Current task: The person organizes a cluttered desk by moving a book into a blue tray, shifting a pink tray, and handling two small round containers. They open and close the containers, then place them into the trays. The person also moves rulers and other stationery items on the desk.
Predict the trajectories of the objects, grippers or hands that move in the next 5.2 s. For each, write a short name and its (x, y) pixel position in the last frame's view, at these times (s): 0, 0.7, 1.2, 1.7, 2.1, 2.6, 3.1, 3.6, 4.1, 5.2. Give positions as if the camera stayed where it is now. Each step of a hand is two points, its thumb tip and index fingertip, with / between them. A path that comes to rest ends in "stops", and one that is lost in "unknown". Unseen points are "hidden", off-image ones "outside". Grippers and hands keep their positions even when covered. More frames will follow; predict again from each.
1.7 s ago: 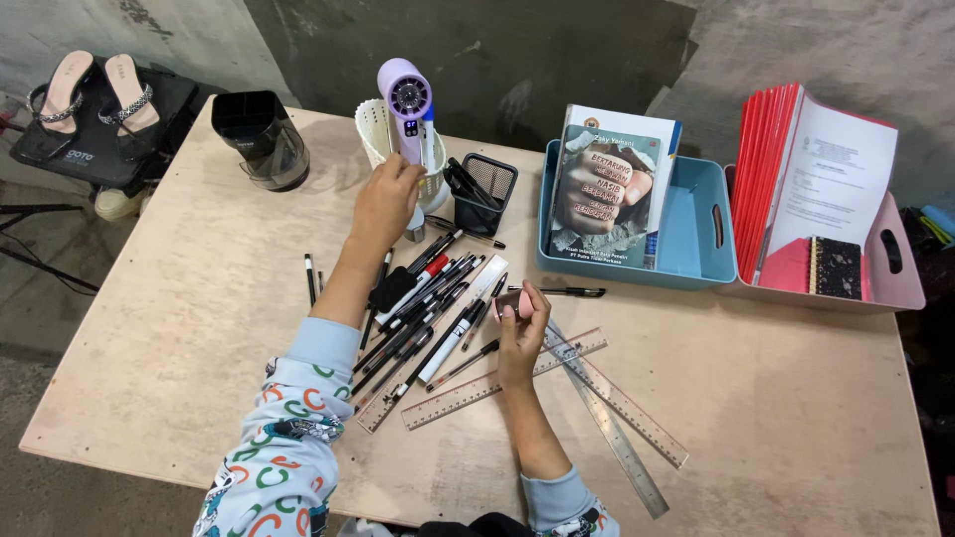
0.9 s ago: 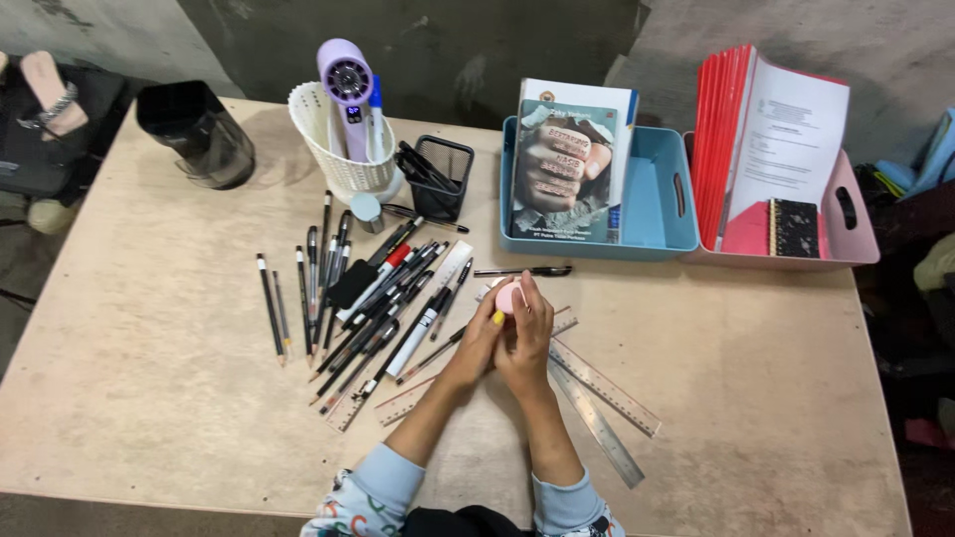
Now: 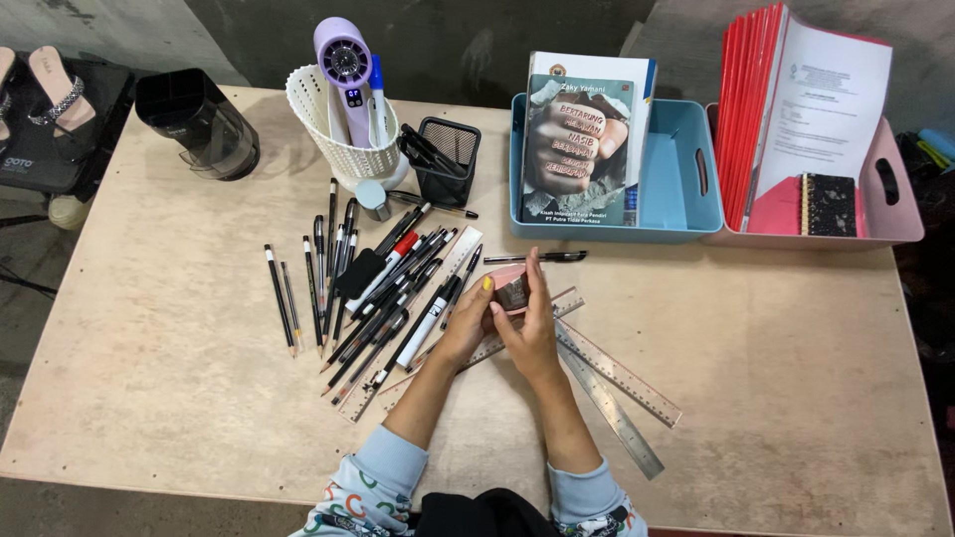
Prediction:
left hand: (487, 280)/(515, 276) (496, 285)/(495, 252) (487, 282)/(510, 274) (486, 276)/(510, 268) (483, 275)/(507, 264) (506, 296)/(480, 256) (489, 280)/(493, 261) (508, 305)/(493, 260) (519, 311)/(494, 276) (514, 305)/(510, 274)
right hand: (495, 305)/(535, 255) (521, 304)/(536, 255) (532, 294)/(533, 267) (510, 303)/(524, 264) (500, 297)/(513, 266) (506, 301)/(537, 282) (514, 308)/(538, 273) (517, 313)/(542, 268) (537, 305)/(541, 264) (518, 308)/(532, 261)

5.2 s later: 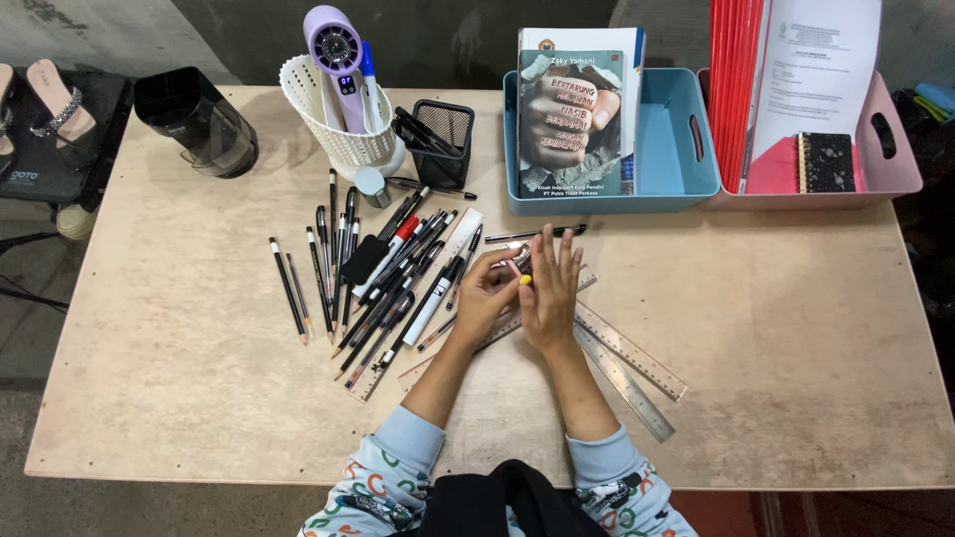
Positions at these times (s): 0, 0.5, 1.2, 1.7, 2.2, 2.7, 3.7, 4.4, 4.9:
small round container with pink lid: (522, 264) (529, 265) (531, 265) (532, 269) (525, 264) (525, 268) (522, 267) (543, 264) (534, 271)
left hand: (521, 283)/(515, 253) (523, 284)/(517, 256) (525, 290)/(518, 264) (525, 295)/(504, 246) (523, 291)/(511, 257) (518, 291)/(508, 254) (529, 288)/(503, 241) (524, 290)/(520, 237) (516, 280)/(509, 229)
right hand: (525, 285)/(536, 238) (547, 280)/(542, 237) (567, 273)/(573, 229) (583, 276)/(565, 234) (564, 279)/(547, 242) (560, 277)/(542, 251) (539, 274)/(541, 246) (547, 282)/(557, 260) (542, 291)/(554, 273)

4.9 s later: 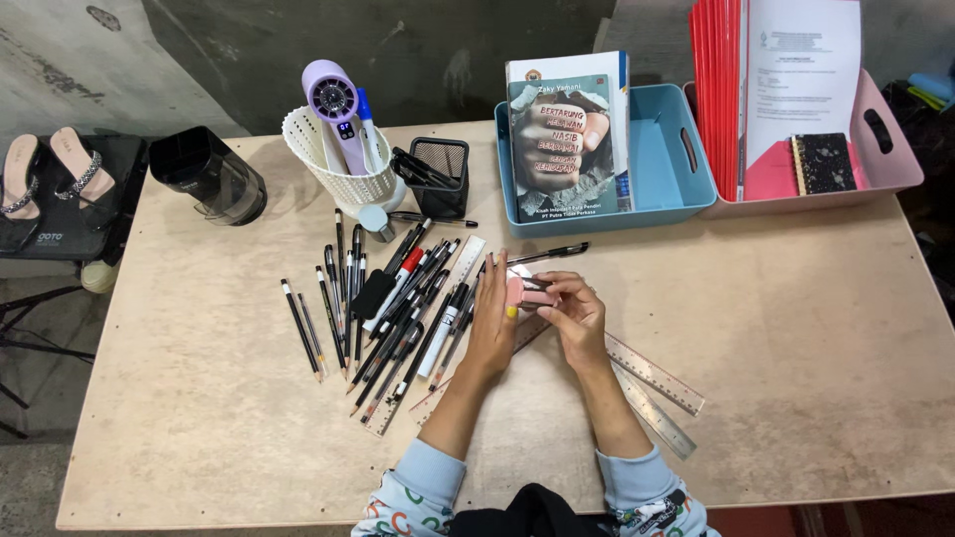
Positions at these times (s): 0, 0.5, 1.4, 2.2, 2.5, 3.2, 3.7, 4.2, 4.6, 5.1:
small round container with pink lid: (530, 292) (523, 293) (544, 290) (532, 292) (509, 290) (506, 284) (517, 295) (520, 281) (529, 284) (512, 285)
left hand: (511, 303)/(502, 253) (525, 306)/(506, 263) (536, 322)/(527, 272) (528, 307)/(504, 265) (514, 304)/(495, 270) (506, 294)/(496, 265) (504, 297)/(511, 270) (508, 289)/(512, 268) (517, 295)/(512, 265) (518, 302)/(505, 262)
right hand: (541, 311)/(551, 292) (549, 301)/(547, 270) (540, 305)/(559, 272) (556, 299)/(533, 271) (524, 327)/(512, 287) (502, 320)/(512, 279) (497, 323)/(535, 256) (513, 308)/(547, 257) (528, 299)/(552, 260) (516, 312)/(539, 253)

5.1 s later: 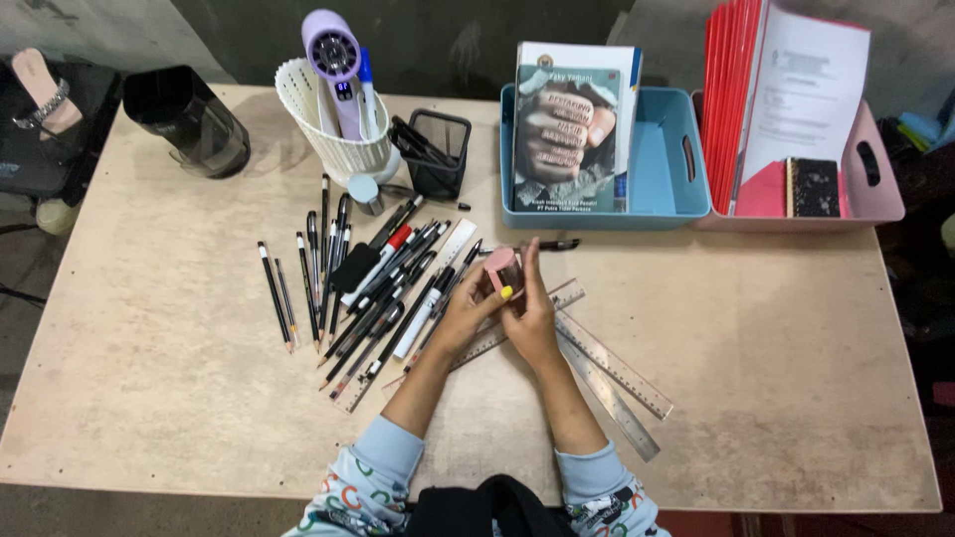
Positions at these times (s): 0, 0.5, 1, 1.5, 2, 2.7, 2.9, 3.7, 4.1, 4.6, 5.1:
small round container with pink lid: (504, 272) (508, 270) (494, 270) (502, 267) (501, 265) (521, 273) (516, 274) (504, 278) (515, 279) (483, 266) (508, 276)
left hand: (509, 289)/(500, 247) (488, 278)/(487, 248) (499, 282)/(498, 246) (492, 271)/(492, 240) (499, 279)/(491, 243) (512, 294)/(510, 256) (515, 296)/(513, 260) (515, 298)/(508, 260) (517, 303)/(509, 261) (483, 277)/(475, 246) (497, 281)/(495, 262)
right hand: (505, 299)/(536, 242) (498, 298)/(532, 244) (495, 311)/(519, 257) (489, 310)/(523, 258) (500, 307)/(519, 258) (523, 309)/(534, 262) (521, 290)/(534, 247) (513, 293)/(510, 259) (527, 298)/(522, 259) (529, 303)/(558, 250) (525, 299)/(546, 245)

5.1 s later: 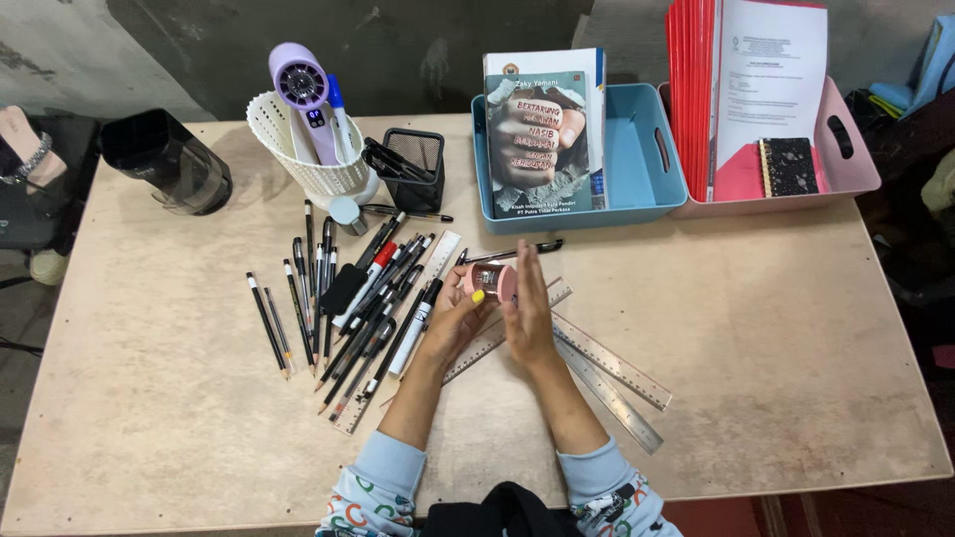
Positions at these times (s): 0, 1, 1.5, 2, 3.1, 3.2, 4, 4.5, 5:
small round container with pink lid: (491, 282) (486, 280) (497, 283) (493, 284) (492, 285) (492, 284) (506, 292) (514, 300) (506, 298)
left hand: (481, 288)/(478, 269) (475, 281)/(487, 267) (478, 282)/(487, 269) (475, 283)/(484, 264) (485, 285)/(502, 273) (485, 284)/(501, 273) (497, 298)/(507, 281) (506, 310)/(516, 290) (495, 297)/(516, 289)
right hand: (508, 303)/(525, 249) (494, 317)/(507, 260) (522, 301)/(542, 246) (515, 289)/(531, 239) (501, 297)/(491, 268) (501, 296)/(493, 266) (524, 296)/(524, 265) (538, 304)/(524, 270) (513, 292)/(511, 272)

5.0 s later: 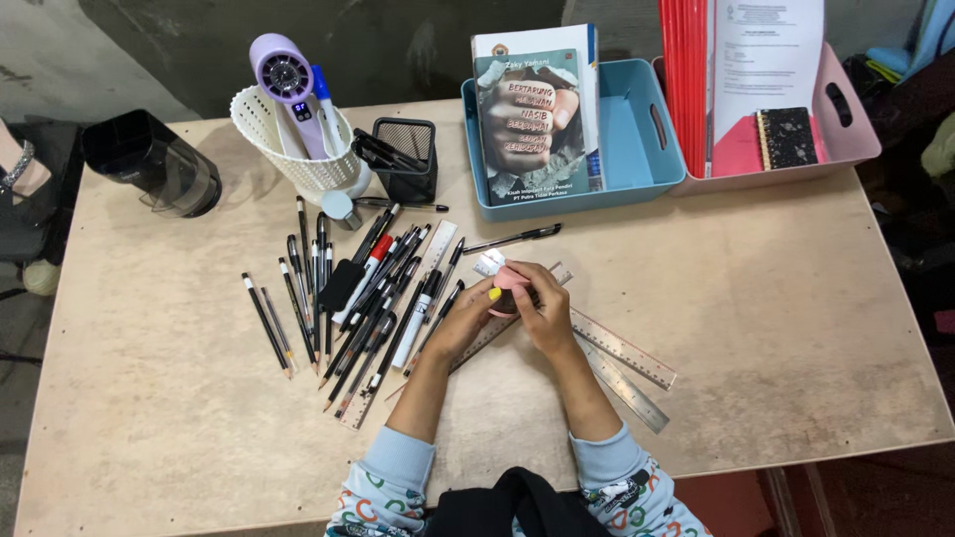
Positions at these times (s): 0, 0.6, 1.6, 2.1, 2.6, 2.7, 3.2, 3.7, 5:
small round container with pink lid: (507, 289) (518, 281) (632, 99) (631, 95) (632, 81) (612, 99) stops
left hand: (497, 289)/(518, 280) (500, 287)/(509, 274) (622, 207)/(631, 188) (621, 134)/(628, 92) (637, 120)/(654, 82) (641, 118)/(663, 88) (562, 262)/(583, 235) (481, 288)/(492, 264) (415, 301)/(416, 282)
right hand: (514, 284)/(512, 263) (516, 285)/(526, 261) (632, 106)/(639, 78) (635, 102)/(643, 91) (735, 108)/(741, 92) (795, 175)/(803, 158) (674, 374)/(672, 360) (625, 455)/(620, 437) (479, 396)/(474, 386)

